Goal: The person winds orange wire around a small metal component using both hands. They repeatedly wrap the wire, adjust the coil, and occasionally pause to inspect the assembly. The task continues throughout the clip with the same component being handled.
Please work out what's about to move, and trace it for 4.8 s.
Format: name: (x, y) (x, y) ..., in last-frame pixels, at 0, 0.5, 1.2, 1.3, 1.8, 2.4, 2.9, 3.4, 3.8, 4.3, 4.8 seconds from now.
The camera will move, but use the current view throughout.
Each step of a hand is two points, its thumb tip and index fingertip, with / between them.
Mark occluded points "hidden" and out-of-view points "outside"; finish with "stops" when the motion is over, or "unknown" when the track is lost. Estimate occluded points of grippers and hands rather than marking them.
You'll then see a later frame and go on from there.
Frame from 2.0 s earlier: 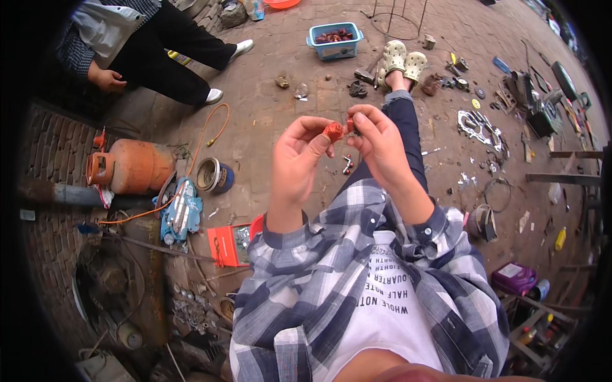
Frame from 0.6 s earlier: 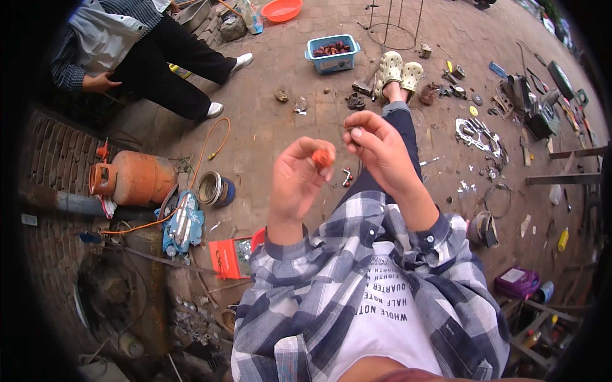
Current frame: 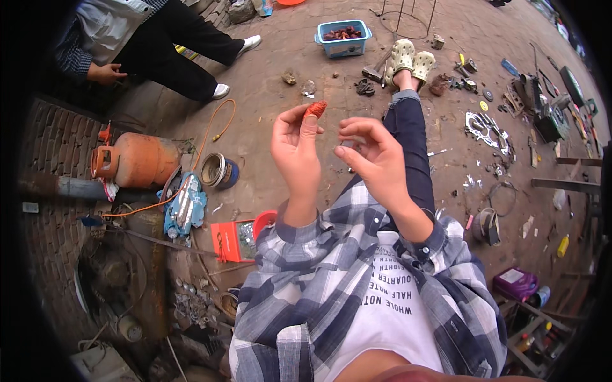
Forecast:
orange wire-wrapped piece: (316, 110) (302, 122) (328, 146) (316, 130) (341, 150) (323, 117) (336, 133) (330, 142) (321, 127) (343, 156) (332, 124)
small metal nut with orange spool: (348, 145) (347, 157) (357, 130) (346, 158) (370, 113) (361, 133) (368, 123) (364, 127) (353, 146) (373, 110) (364, 155)
left hand: (312, 114)/(307, 107) (287, 128)/(305, 117) (328, 148)/(324, 140) (314, 133)/(309, 127) (336, 150)/(339, 143) (312, 120)/(320, 113) (336, 137)/(333, 128) (323, 143)/(332, 134) (320, 127)/(315, 120) (337, 154)/(341, 144) (322, 128)/(324, 118)
right hand: (336, 150)/(343, 131) (351, 140)/(333, 142) (344, 140)/(351, 115) (337, 165)/(344, 141) (364, 119)/(363, 107) (356, 141)/(358, 125) (359, 132)/(364, 107) (366, 124)/(360, 117) (344, 156)/(348, 132) (369, 114)/(365, 103) (352, 160)/(361, 140)

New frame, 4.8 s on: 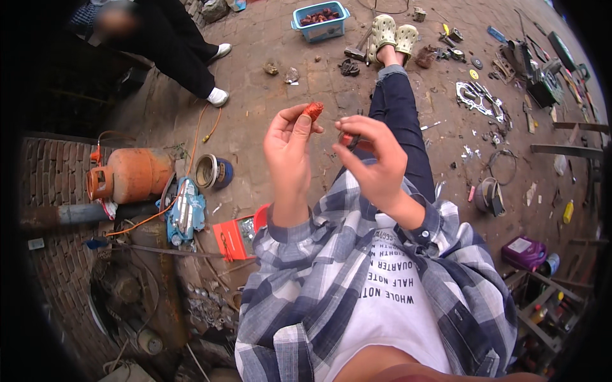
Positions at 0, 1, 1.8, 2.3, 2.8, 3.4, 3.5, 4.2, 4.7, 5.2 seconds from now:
orange wire-wrapped piece: (313, 111) (323, 121) (314, 118) (321, 124) (337, 157) (317, 115) (314, 118) (296, 106) (343, 155) (303, 109)
small metal nut with orange spool: (350, 139) (353, 125) (341, 136) (353, 114) (364, 108) (350, 131) (355, 121) (336, 149) (361, 113) (348, 131)
left hand: (303, 116)/(304, 106) (312, 126)/(320, 113) (302, 121)/(309, 111) (322, 126)/(317, 119) (332, 156)/(336, 143) (308, 121)/(310, 110) (306, 123)/(312, 111) (295, 111)/(287, 101) (340, 161)/(340, 149) (290, 115)/(302, 103)
right hand: (338, 146)/(345, 124) (357, 126)/(351, 113) (342, 141)/(333, 127) (348, 125)/(343, 103) (365, 109)/(354, 100) (342, 146)/(345, 122) (350, 130)/(347, 112) (337, 159)/(334, 135) (359, 128)/(356, 98) (343, 144)/(340, 122)

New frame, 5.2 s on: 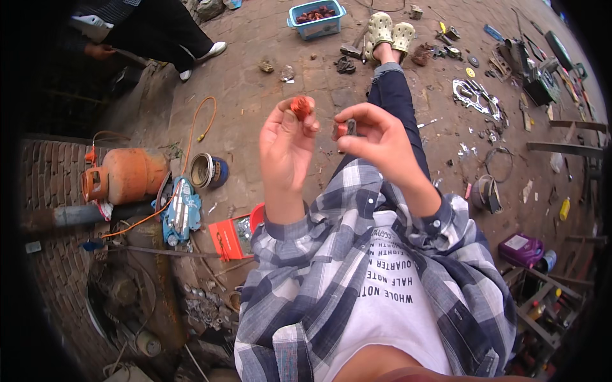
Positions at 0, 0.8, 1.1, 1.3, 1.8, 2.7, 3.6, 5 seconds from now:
orange wire-wrapped piece: (300, 107) (305, 109) (338, 148) (321, 126) (332, 131) (338, 114) (334, 116) (316, 99)
small metal nut with orange spool: (345, 129) (340, 138) (362, 89) (344, 115) (352, 106) (355, 120) (358, 111) (375, 105)
left hand: (287, 112)/(299, 100) (293, 113)/(301, 104) (333, 150)/(332, 137) (325, 130)/(321, 122) (326, 131)/(326, 120) (327, 117)/(326, 105) (335, 121)/(333, 103) (309, 111)/(311, 91)
right hand: (341, 142)/(338, 120) (335, 153)/(335, 129) (361, 95)/(355, 83) (339, 130)/(339, 102) (357, 107)/(343, 97) (352, 121)/(347, 112) (366, 111)/(347, 101) (356, 97)/(358, 99)

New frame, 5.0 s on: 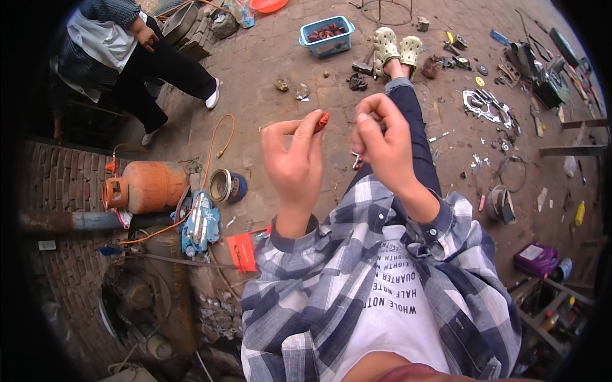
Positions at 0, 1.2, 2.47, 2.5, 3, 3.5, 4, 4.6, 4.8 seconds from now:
orange wire-wrapped piece: (322, 120) (304, 109) (258, 109) (256, 109) (285, 106) (344, 152) (362, 114) (381, 108) (389, 106)
small metal nut with orange spool: (377, 124) (353, 141) (362, 144) (361, 144) (377, 158) hidden hidden hidden hidden
left hand: (316, 131)/(317, 113) (315, 116)/(301, 99) (276, 111)/(258, 98) (270, 111)/(252, 97) (289, 112)/(283, 96) (347, 156)/(341, 142) (356, 111)/(358, 104) (378, 107)/(376, 102) (379, 108)/(383, 103)
right hand: (358, 117)/(360, 119) (347, 143)/(343, 135) (366, 128)/(356, 130) (366, 128)/(356, 130) (353, 168)/(354, 165) (366, 112)/(367, 110) (379, 141)/(384, 140) (391, 119)/(399, 105) (408, 114)/(403, 115)

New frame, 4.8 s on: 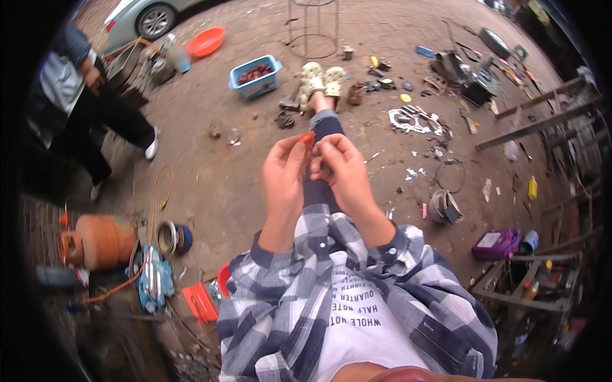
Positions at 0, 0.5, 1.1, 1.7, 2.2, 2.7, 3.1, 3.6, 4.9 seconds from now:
orange wire-wrapped piece: (307, 139) (319, 176) (292, 149) (288, 154) (273, 154) (302, 195) (265, 150) (268, 162) (253, 141)
small metal nut with orange spool: hidden hidden (318, 158) (314, 164) (319, 166) (318, 179) (318, 189) (311, 168) hidden
left hand: (297, 143)/(302, 138) (311, 174)/(311, 169) (282, 152)/(288, 146) (279, 157)/(288, 150) (258, 153)/(276, 150) (301, 196)/(302, 189) (257, 154)/(261, 147) (275, 163)/(270, 157) (243, 146)/(252, 140)
right hand: (325, 145)/(321, 145) (314, 151)/(316, 147) (306, 168)/(304, 151) (312, 157)/(300, 155) (319, 169)/(300, 152) (319, 118)/(312, 108) (289, 192)/(286, 184) (287, 169)/(280, 161) (281, 160)/(275, 157)

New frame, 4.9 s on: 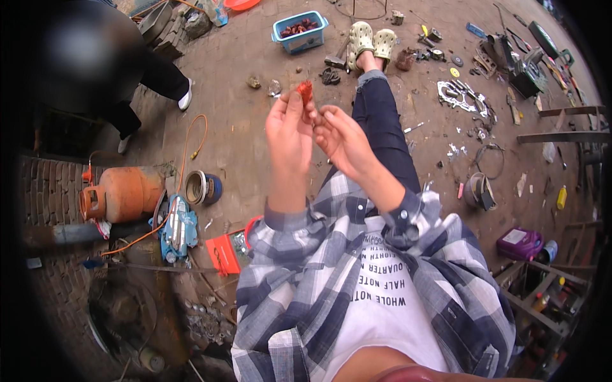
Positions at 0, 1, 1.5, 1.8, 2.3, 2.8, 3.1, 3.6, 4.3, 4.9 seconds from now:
orange wire-wrapped piece: (303, 92) (304, 91) (323, 109) (329, 116) (332, 111) (339, 114) (348, 117) (353, 134) (350, 122) (352, 120)
small metal nut with orange spool: hidden hidden hidden hidden hidden hidden (303, 109) (303, 109) (301, 123) (312, 101)
left hand: (292, 95)/(302, 90) (299, 95)/(295, 89) (314, 111)/(317, 102) (327, 121)/(323, 109) (324, 112)/(326, 104) (338, 118)/(331, 109) (335, 116)/(345, 115) (340, 124)/(357, 138) (305, 133)/(296, 122) (309, 107)/(312, 103)
right hand: (331, 114)/(324, 111) (318, 118)/(310, 118) (342, 110)/(337, 122) (334, 101)/(341, 107) (351, 111)/(351, 117) (345, 123)/(353, 124) (355, 124)/(360, 129) (352, 136)/(358, 131) (352, 119)/(351, 122) (355, 114)/(354, 118)

